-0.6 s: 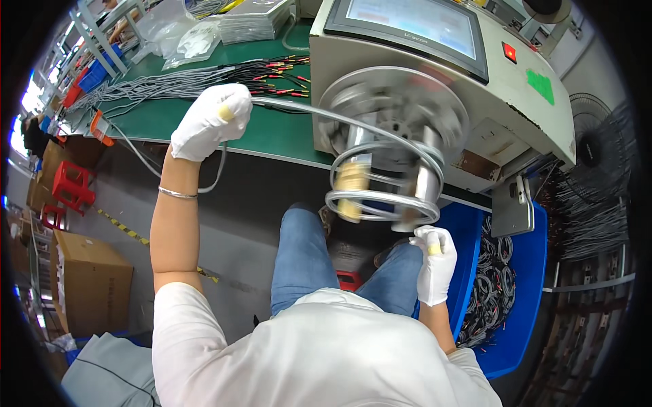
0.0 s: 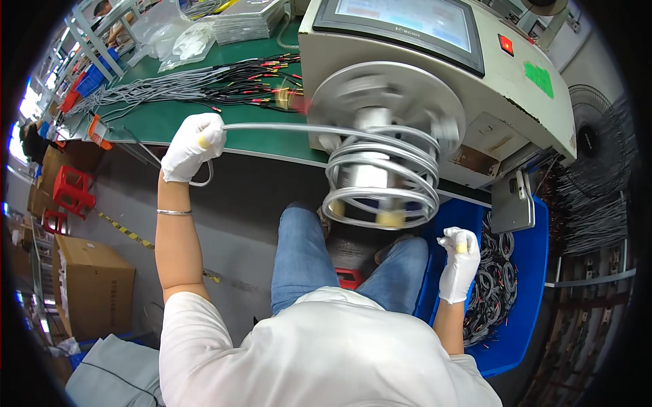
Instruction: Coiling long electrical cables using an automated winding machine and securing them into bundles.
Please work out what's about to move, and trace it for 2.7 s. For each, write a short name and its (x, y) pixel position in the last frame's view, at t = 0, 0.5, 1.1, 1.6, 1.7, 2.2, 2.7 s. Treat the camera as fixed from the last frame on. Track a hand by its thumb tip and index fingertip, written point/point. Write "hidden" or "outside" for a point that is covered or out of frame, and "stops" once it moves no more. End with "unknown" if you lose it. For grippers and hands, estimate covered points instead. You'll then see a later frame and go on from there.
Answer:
grey coiled cable: (381, 170) (381, 173) (383, 166) (382, 165) (384, 165) (384, 167) (309, 294)
left hand: (223, 129)/(211, 142) (274, 145)/(261, 156) (326, 212)/(327, 141) (331, 199)/(323, 126) (333, 194)/(322, 122) (349, 192)/(341, 144) (314, 276)/(299, 275)

